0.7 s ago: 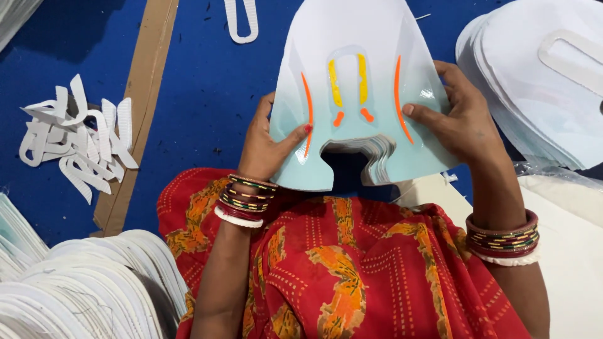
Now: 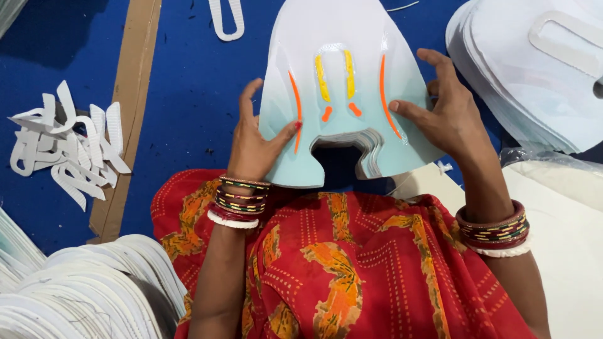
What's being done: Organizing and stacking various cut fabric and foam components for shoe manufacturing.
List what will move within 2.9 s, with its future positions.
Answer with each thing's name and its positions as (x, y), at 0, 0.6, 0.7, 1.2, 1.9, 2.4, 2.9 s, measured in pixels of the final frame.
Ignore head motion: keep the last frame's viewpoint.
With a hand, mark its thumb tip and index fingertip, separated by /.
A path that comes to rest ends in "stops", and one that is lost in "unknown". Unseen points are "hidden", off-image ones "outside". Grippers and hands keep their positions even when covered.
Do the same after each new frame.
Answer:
stack of white and mint shoe uppers with orange and yellow stripes: (338, 83) (344, 83) (345, 85) (345, 85) (344, 90) (343, 114) (343, 114)
left hand: (300, 126)/(260, 82) (305, 163)/(287, 103) (305, 164)/(289, 106) (302, 164)/(292, 110) (340, 126)/(306, 79) (338, 129)/(305, 82) (358, 159)/(302, 86)
right hand: (391, 109)/(425, 53) (402, 117)/(429, 57) (403, 117)/(429, 58) (400, 117)/(420, 69) (368, 124)/(383, 79) (339, 94)/(328, 57) (306, 65)/(300, 36)

